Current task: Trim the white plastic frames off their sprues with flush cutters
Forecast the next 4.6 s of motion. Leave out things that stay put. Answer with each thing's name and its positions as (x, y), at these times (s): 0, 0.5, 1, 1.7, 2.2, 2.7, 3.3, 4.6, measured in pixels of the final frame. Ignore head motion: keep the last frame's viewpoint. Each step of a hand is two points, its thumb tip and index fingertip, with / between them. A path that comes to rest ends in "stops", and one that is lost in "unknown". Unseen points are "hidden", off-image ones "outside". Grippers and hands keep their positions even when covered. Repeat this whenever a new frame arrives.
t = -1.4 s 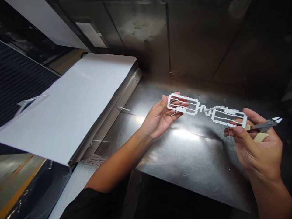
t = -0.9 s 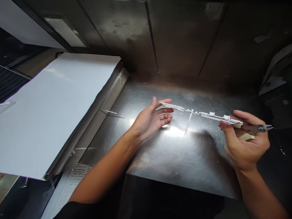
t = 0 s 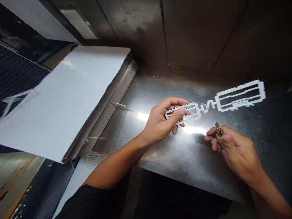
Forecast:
white plastic frame: (183, 113) (190, 124) (192, 125) (192, 126) (188, 129) (171, 148) (170, 150) (175, 156)
white plastic frame: (240, 96) (241, 117) (244, 118) (244, 119) (235, 120) (204, 124) (187, 116) (196, 121)
white plastic sprue: (208, 106) (213, 120) (216, 121) (216, 122) (209, 125) (208, 124) (206, 122) (223, 120)
flush cutters with cream handles: (219, 131) (210, 132) (210, 131) (211, 131) (205, 134) (186, 144) (233, 125) (215, 129)
left hand: (189, 109)/(187, 105) (195, 122)/(198, 116) (197, 124)/(198, 117) (197, 124)/(198, 118) (198, 125)/(195, 118) (201, 127)/(192, 129) (204, 126)/(194, 126) (200, 127)/(186, 128)
right hand: (224, 133)/(210, 136) (209, 134)/(203, 139) (209, 133)/(206, 142) (209, 134)/(209, 143) (200, 138)/(209, 147) (180, 151)/(192, 153) (211, 126)/(212, 127) (214, 130)/(226, 108)

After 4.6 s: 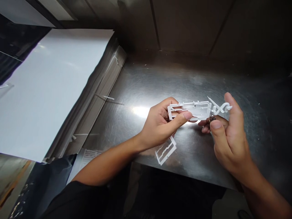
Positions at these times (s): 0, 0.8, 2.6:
white plastic frame: (166, 150) (166, 150) (136, 132)
white plastic frame: (190, 111) (190, 111) (161, 91)
left hand: (194, 117)/(179, 119) (194, 117)/(180, 119) (172, 97)/(163, 99)
right hand: (210, 120)/(224, 95) (208, 120)/(232, 92) (206, 120)/(212, 104)

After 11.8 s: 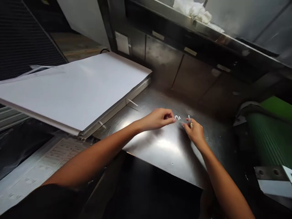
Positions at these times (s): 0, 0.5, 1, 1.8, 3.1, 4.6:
white plastic sprue: (178, 117) (188, 117) (185, 126) (185, 123) (185, 126) (184, 127)
flush cutters with cream handles: (190, 122) (205, 122) (204, 131) (194, 131) (196, 131) (202, 133)
left hand: (177, 121)/(172, 123) (180, 111)/(177, 112) (188, 130)/(182, 127) (187, 127)/(182, 124) (184, 131)/(183, 126) (185, 125)/(179, 128)
right hand: (181, 120)/(185, 122) (192, 116)/(193, 120) (193, 129)/(193, 129) (193, 131)/(189, 132) (193, 130)/(190, 132) (195, 130)/(194, 130)

